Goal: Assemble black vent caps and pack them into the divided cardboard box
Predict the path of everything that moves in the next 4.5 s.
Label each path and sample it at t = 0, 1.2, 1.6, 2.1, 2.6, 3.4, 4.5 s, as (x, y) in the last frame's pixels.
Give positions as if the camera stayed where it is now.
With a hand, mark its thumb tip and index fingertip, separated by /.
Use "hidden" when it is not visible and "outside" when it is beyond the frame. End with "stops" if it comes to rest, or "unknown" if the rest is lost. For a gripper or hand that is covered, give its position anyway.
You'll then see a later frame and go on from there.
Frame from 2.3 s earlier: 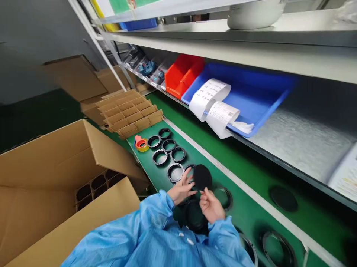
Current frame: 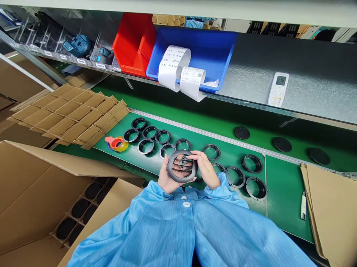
black louvered vent cap: (182, 166) (209, 149) stops
black louvered vent cap: (242, 133) (242, 133) (240, 125) (213, 129) (181, 165) (177, 172) (182, 145)
left hand: (168, 156)/(186, 156) (179, 159)/(181, 160) (183, 158)/(183, 158) (187, 154)/(188, 152) (166, 163)/(176, 156) (164, 168)/(177, 161) (152, 171)/(158, 171)
right hand: (200, 158)/(188, 158) (202, 149)/(208, 137) (230, 132)/(232, 132) (214, 134)/(216, 139) (193, 158)/(188, 155) (190, 160)/(181, 164) (178, 154)/(182, 138)

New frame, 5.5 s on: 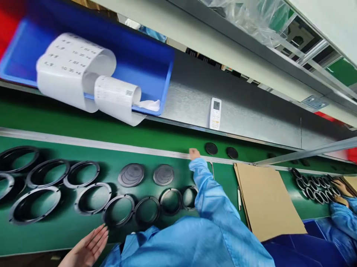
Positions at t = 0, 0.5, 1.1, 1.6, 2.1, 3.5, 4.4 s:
black louvered vent cap: (211, 148) (206, 146) (111, 221) (112, 244) (110, 250) (124, 206) (114, 224)
black plastic ring: (119, 211) (119, 211) (119, 211) (119, 211) (119, 211) (119, 211) (107, 234)
left hand: (93, 238)/(98, 226) (113, 229)/(114, 223) (83, 237)/(109, 217) outside/(107, 240) outside/(107, 239) (87, 257)/(107, 246) outside
right hand: (187, 147)/(188, 147) (208, 141)/(205, 143) (127, 240)/(125, 235) (113, 249)/(104, 250) (112, 257)/(100, 259) (112, 241)/(121, 200) (90, 253)/(91, 227)

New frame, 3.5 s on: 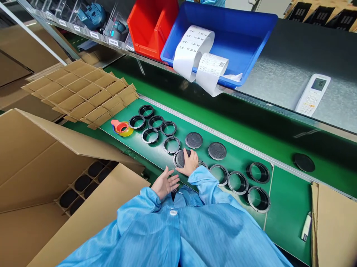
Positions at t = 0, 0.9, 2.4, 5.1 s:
black louvered vent cap: (183, 158) (171, 163) (24, 221) hidden
black plastic ring: (182, 160) (174, 166) (46, 216) hidden
left hand: (168, 167)/(174, 171) (160, 174)/(161, 176) (54, 217)/(22, 213) (132, 187)/(135, 182)
right hand: (177, 171)/(185, 150) (166, 169)/(168, 157) unknown

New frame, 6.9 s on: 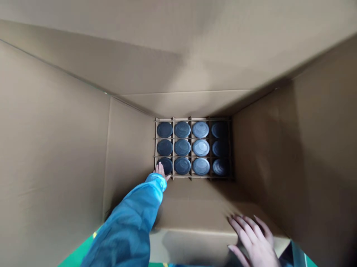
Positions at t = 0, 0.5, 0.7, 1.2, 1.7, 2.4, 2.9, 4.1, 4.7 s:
right hand: (231, 243)/(230, 219) (230, 233)/(233, 208) (256, 256)/(249, 231) outside outside outside outside outside outside

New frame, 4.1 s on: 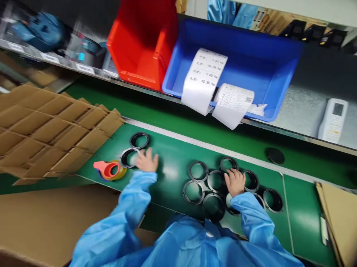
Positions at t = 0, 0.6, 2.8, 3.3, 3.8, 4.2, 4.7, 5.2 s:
black plastic ring: (140, 141) (181, 155) (190, 160) (190, 160) hidden hidden hidden hidden
black plastic ring: (131, 158) (175, 174) (185, 181) (185, 181) hidden hidden hidden hidden
flat cardboard sheet: (341, 222) (341, 222) outside (284, 222) outside hidden outside outside
left hand: (159, 159)/(153, 152) (194, 167)/(186, 159) outside outside unknown
right hand: (227, 175)/(228, 172) (226, 188)/(226, 184) outside unknown

